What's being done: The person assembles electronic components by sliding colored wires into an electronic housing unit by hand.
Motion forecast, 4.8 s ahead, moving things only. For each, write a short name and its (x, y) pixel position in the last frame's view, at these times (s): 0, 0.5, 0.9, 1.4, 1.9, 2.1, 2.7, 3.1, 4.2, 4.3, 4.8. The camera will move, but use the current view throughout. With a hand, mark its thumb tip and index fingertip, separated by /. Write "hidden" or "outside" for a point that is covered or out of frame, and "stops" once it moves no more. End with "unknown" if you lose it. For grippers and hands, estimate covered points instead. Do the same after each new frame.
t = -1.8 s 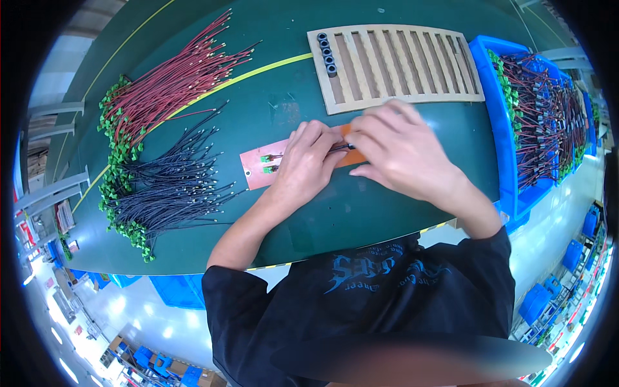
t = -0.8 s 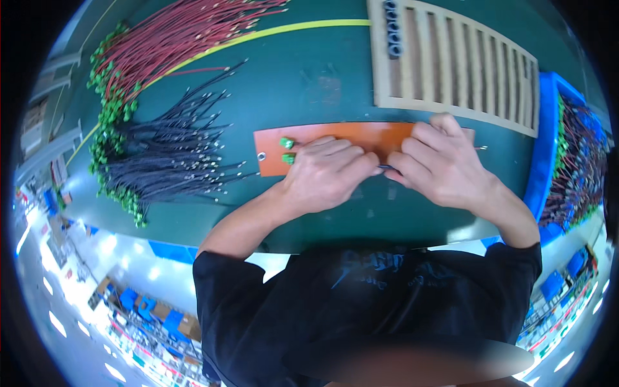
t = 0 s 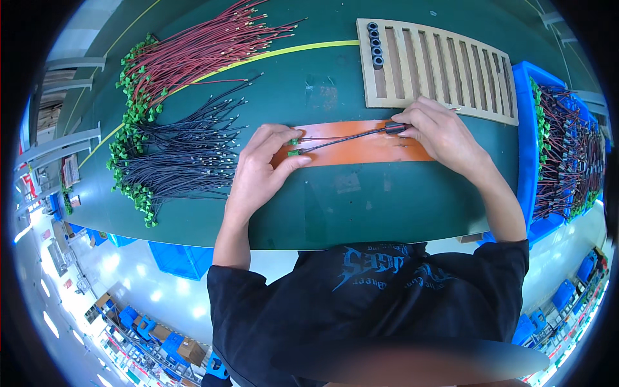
red and black wire assembly with ferrite core: (383, 130) (373, 133) (365, 138) (365, 138) (370, 138) (369, 140) (402, 136) (416, 132) (408, 123) (407, 123) (402, 129)
left hand: (303, 156)/(299, 133) (281, 156)/(290, 135) (272, 147)/(275, 129) (273, 149)/(275, 137) (286, 159)/(282, 150) (296, 157)/(292, 135) (398, 145)/(406, 129) (413, 138)/(419, 125) (406, 131)/(410, 116) (406, 131)/(410, 116) (346, 118)/(355, 111)
right hand: (404, 135)/(403, 120) (398, 137)/(393, 122) (392, 141)/(388, 126) (394, 142)/(388, 127) (398, 142)/(390, 128) (398, 144)/(391, 129) (458, 135)/(461, 123) (454, 124)/(447, 127) (442, 118)/(428, 114) (437, 121)/(425, 119) (433, 128)/(424, 128)

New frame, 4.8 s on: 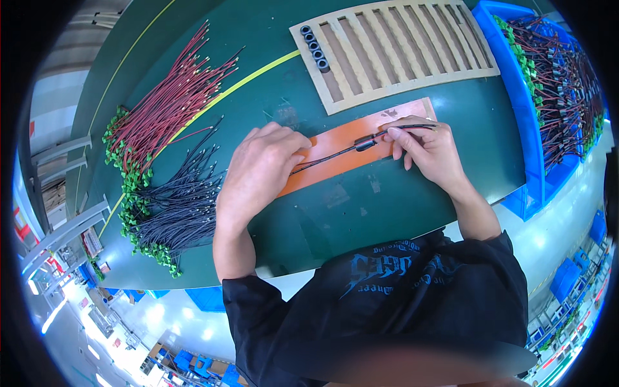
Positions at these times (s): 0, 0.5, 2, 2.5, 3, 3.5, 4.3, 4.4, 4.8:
left hand: (297, 157)/(303, 146) (307, 162)/(313, 150) (338, 154)/(337, 148) (335, 158)/(336, 153) (339, 155)/(341, 150) (346, 153)/(347, 147) stops
right hand: (393, 131)/(385, 133) (390, 134)/(382, 134) (388, 136)/(383, 138) (380, 141)/(377, 144) (396, 136)/(388, 132) (410, 120)/(405, 124) (404, 121)/(403, 121) (404, 122)/(403, 118) (398, 114)/(402, 119)

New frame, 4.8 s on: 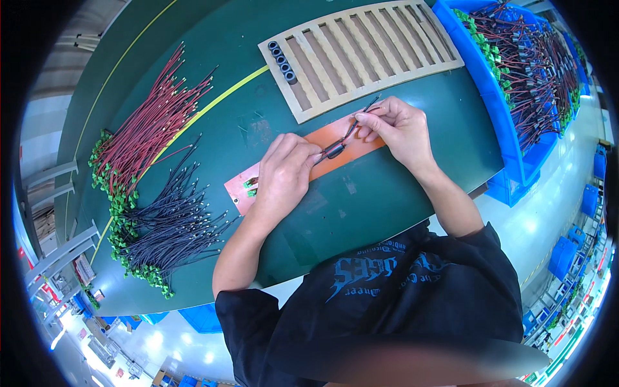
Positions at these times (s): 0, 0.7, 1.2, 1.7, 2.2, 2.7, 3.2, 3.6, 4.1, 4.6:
red and black wire assembly with ferrite core: (331, 151) (329, 152) (326, 145) (330, 139) (337, 141) (345, 149) (341, 128) (370, 120) (376, 123) (358, 131)
left hand: (314, 156)/(315, 151) (316, 159)/(317, 151) (314, 153)/(315, 146) (313, 148)/(317, 141) (323, 151)/(323, 141) (350, 153)/(348, 141) (371, 124)/(368, 115) (392, 113)/(387, 111) (395, 112)/(392, 109) (391, 107)/(385, 110)
right hand: (361, 115)/(366, 120) (370, 124)/(363, 128) (367, 83)/(366, 109) (364, 95)/(372, 119) (377, 93)/(379, 118) (375, 138)/(370, 125) (394, 101)/(385, 112) (412, 97)/(402, 104) (413, 98)/(406, 106) (406, 95)/(406, 100)

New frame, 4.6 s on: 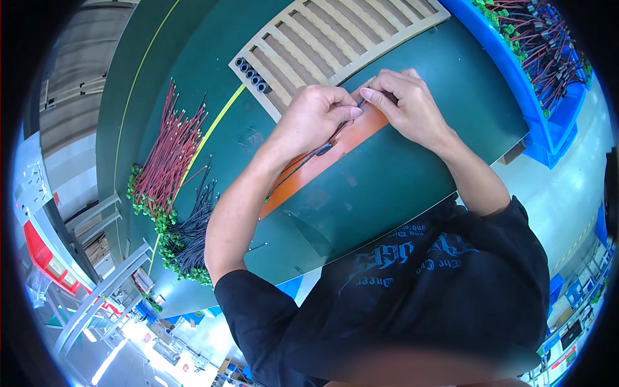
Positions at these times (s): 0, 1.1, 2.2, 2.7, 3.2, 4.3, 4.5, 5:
red and black wire assembly with ferrite core: (323, 149) (319, 150) (315, 152) (293, 179) (296, 173) hidden hidden hidden
left hand: (355, 111)/(351, 115) (314, 155)/(315, 144) (305, 136)/(303, 129) (312, 190)/(294, 172) (304, 180)/(301, 166) (315, 238)/(296, 228) (313, 238)/(301, 232) (290, 283)/(278, 282)
right hand: (365, 96)/(371, 99) (349, 110)/(364, 110) (348, 108)/(363, 108) (328, 133)/(335, 131) (337, 142)/(346, 140) unknown

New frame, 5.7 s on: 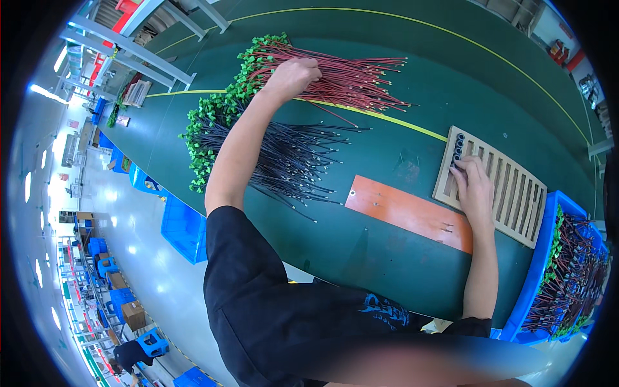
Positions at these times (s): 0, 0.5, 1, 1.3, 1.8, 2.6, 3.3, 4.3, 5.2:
black cylindrical ferrite core: (458, 162) (462, 165) (461, 163) (462, 162) (468, 163) (470, 161) (455, 198) (483, 216) (487, 216)
red wire with green connector: hidden (313, 84) (291, 142) (276, 137) (300, 138) (256, 117) (466, 177) (475, 219) (481, 216)
black wire with green connector: hidden hidden hidden hidden hidden (255, 122) (463, 176) (475, 218) (480, 216)
left hand: (312, 77)/(320, 71) (292, 78)/(293, 73) (265, 136)/(269, 133) (268, 134)/(266, 132) (278, 134)/(279, 130) (256, 114)/(260, 106) (457, 176)/(453, 178) (482, 225)/(479, 226) (486, 220)/(484, 218)
right hand: (455, 169)/(461, 162) (460, 169)/(460, 160) (458, 168)/(458, 159) (458, 169)/(462, 161) (469, 168)/(471, 161) (471, 168)/(472, 161) (465, 196)/(464, 183) (511, 213)/(518, 197) (516, 216)/(521, 196)

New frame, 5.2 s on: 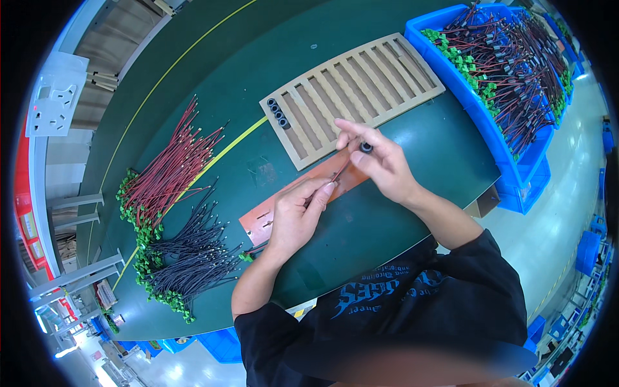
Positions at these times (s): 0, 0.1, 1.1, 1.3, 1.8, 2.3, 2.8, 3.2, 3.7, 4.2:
black cylindrical ferrite core: (366, 147) (367, 145) (375, 136) (363, 129) (349, 142) (337, 161) (332, 178) (320, 195) (305, 188) (300, 200)
red wire with green connector: (316, 195) (317, 195) (304, 194) (307, 197) (306, 196) (309, 198) (306, 205) (314, 205) (313, 182) (311, 189)
black wire with green connector: (314, 196) (315, 196) (302, 194) (305, 198) (304, 197) (307, 199) (304, 206) (312, 206) (310, 182) (309, 189)
left hand: (330, 187)/(332, 183) (330, 187)/(332, 182) (317, 186)/(319, 181) (320, 187)/(322, 182) (321, 187)/(322, 180) (325, 186)/(327, 179) (324, 192)/(326, 191) (307, 213)/(310, 213) (257, 244)/(253, 229) (243, 234)/(242, 226)
right hand: (352, 147)/(339, 120) (362, 134)/(344, 115) (372, 149)/(366, 129) (368, 130)/(363, 116) (352, 145)/(347, 118) (339, 167)/(339, 120) (340, 164)/(321, 163) (332, 172)/(317, 184) (310, 177)/(299, 183) (301, 194)/(294, 196)

